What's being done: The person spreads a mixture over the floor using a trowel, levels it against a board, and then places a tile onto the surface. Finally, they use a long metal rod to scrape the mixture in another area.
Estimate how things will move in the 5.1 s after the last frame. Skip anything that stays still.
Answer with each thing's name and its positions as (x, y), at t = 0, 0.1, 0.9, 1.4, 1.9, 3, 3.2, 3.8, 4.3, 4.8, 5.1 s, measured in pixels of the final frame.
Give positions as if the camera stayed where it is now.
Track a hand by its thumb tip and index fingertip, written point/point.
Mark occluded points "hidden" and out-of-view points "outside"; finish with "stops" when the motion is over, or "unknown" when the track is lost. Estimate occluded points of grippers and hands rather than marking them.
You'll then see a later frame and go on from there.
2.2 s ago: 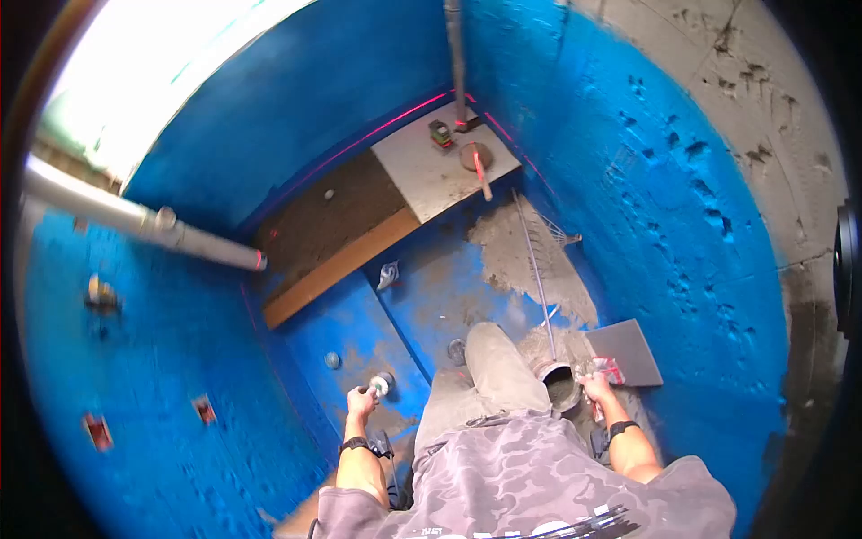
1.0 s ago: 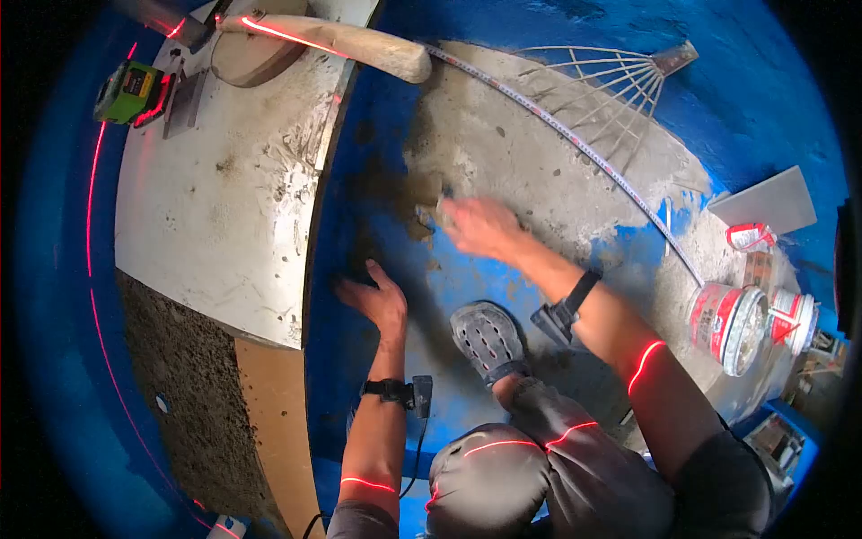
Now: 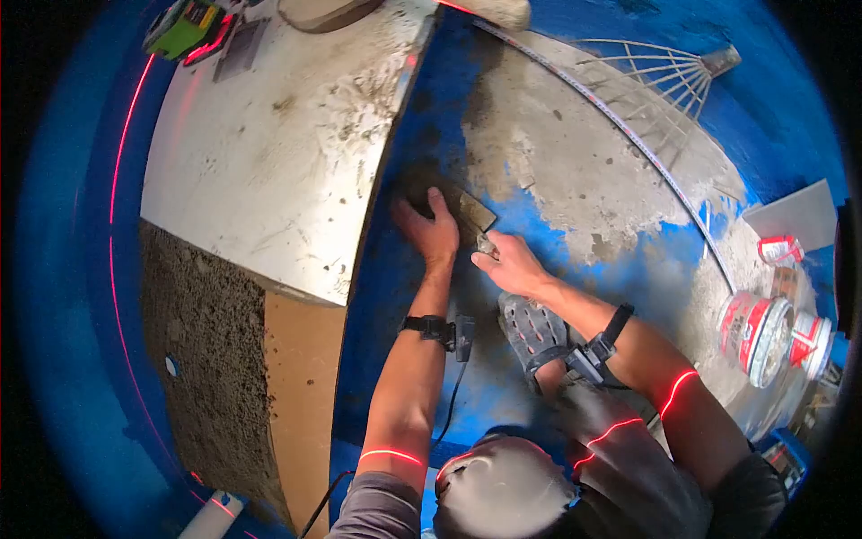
steel trowel with red handle: (475, 222) (477, 226) (541, 331) outside outside (241, 498) (199, 501) (176, 455) (294, 442) (296, 442) (233, 455)
left hand: (434, 189)/(397, 191) (438, 189)/(398, 193) (325, 492)/(306, 440) (364, 505)/(354, 517) (369, 499)/(352, 515) (382, 474)/(361, 490) (382, 474)/(361, 491) (381, 474)/(355, 489) (377, 479)/(353, 493) unknown
right hand: (475, 258)/(488, 250) (473, 260)/(487, 254) (613, 397)/(587, 350) unknown

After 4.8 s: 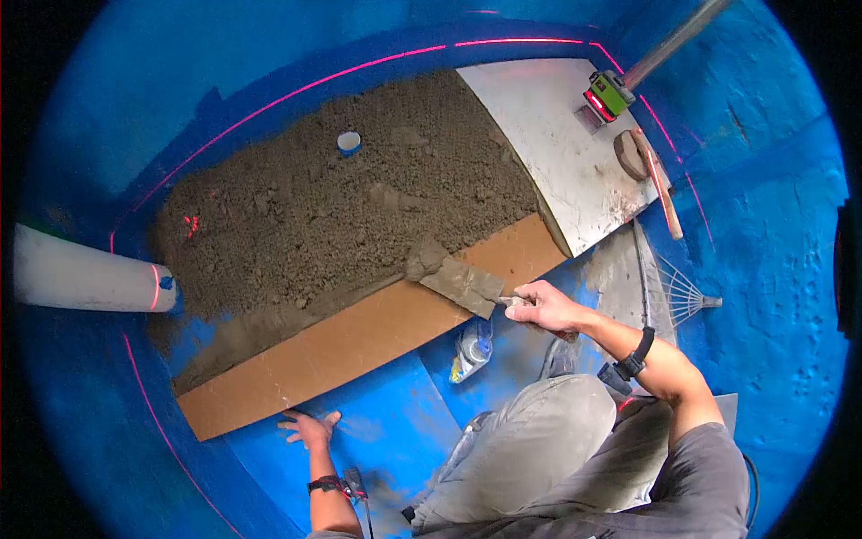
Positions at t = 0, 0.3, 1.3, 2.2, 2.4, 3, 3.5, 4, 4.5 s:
steel trowel with red handle: (478, 292) (482, 242) (609, 304) (589, 292) (580, 267) (579, 245) (593, 305) (571, 256) (542, 200)
right hand: (508, 314)/(518, 319) (517, 273)/(531, 280) (596, 349)/(608, 356) (570, 330)/(581, 338) (560, 305)/(569, 314) (561, 290)/(570, 291) (573, 346)/(581, 348) (550, 294)/(559, 297) (520, 234)/(530, 242)

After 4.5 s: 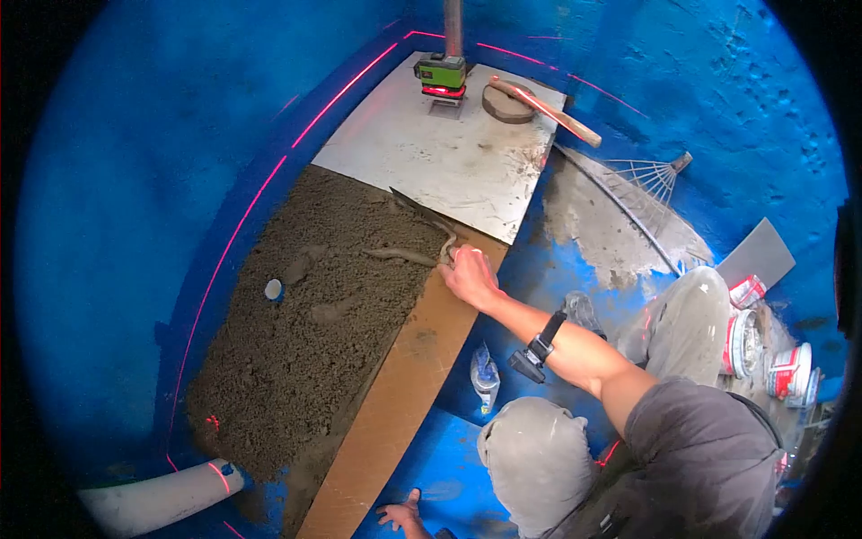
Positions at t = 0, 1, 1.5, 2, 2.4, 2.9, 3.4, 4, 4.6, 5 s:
steel trowel with red handle: (439, 226) (347, 182) (323, 205) (393, 172) (627, 201) (647, 293) (626, 275) (628, 252) (585, 235) (315, 413)
left hand: (417, 492)/(373, 515) (413, 491)/(379, 514) (410, 492)/(378, 512) (419, 492)/(376, 515) (419, 491)/(376, 514) (439, 494)/(413, 502) outside outside outside (371, 524)/(368, 538)
right hand: (441, 269)/(456, 267) (349, 215)/(357, 209) (340, 230)/(345, 228) (433, 204)/(443, 190) (639, 227)/(647, 220) (651, 301)/(654, 304) (638, 276)/(643, 277) (638, 256)/(637, 252) (611, 260)/(613, 257) (338, 416)/(351, 407)

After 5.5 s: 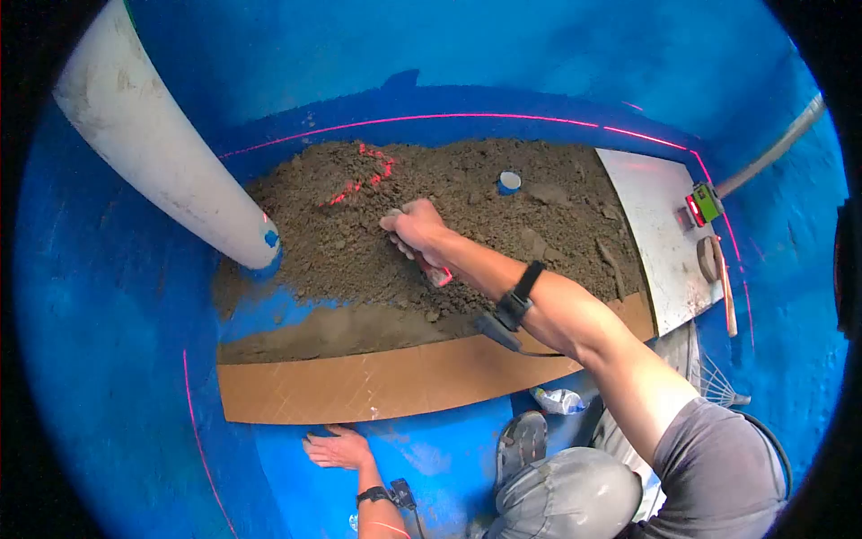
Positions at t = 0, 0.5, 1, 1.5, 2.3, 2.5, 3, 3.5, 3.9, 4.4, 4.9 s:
steel trowel with red handle: (391, 222) (428, 241) (450, 167) (502, 248) (504, 272) (504, 235) (571, 314) (617, 318) (533, 303) (445, 186) (376, 197)
right hand: (381, 222)/(392, 231) (450, 233)/(453, 253) (466, 181)/(474, 172) (523, 252)/(533, 249) (536, 291)/(538, 279) (537, 279)/(544, 264) (580, 350)/(589, 340) (633, 353)/(638, 341) (560, 340)/(564, 324) (482, 217)/(495, 203) (402, 212)/(403, 196)

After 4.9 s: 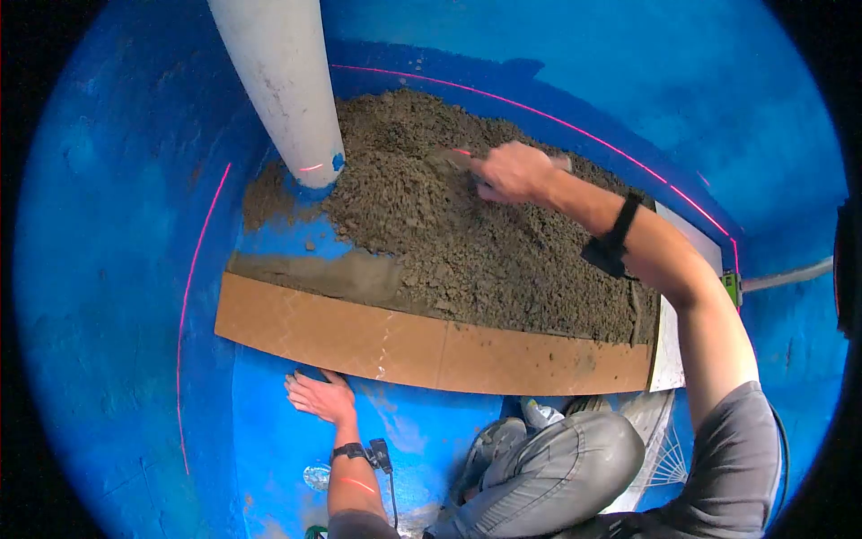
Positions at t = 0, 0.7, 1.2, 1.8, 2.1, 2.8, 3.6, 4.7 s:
steel trowel with red handle: (466, 163) (467, 272) (456, 262) (437, 154) (517, 172) (540, 205) (561, 233) (675, 242)
right hand: (487, 188)/(491, 173) (492, 283)/(494, 297) (473, 268)/(466, 285) (448, 150)/(444, 165) (527, 174)/(527, 188) (540, 207)/(543, 226) (564, 245)/(559, 258) (666, 267)/(671, 265)

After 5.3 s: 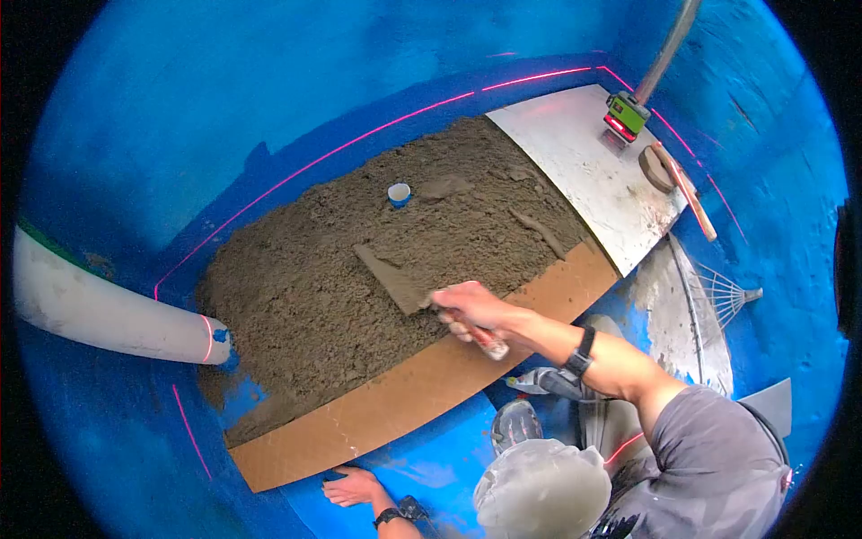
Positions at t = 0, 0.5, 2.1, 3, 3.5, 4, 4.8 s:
steel trowel with red handle: (412, 296) (494, 267) (505, 156) (511, 138) (500, 140) (514, 129) (507, 182)
right hand: (435, 297)/(444, 310) (513, 264)/(519, 278) (508, 147)/(520, 166) (516, 148)/(526, 145) (516, 134)/(532, 135) (527, 124)/(541, 128) (527, 177)/(525, 169)

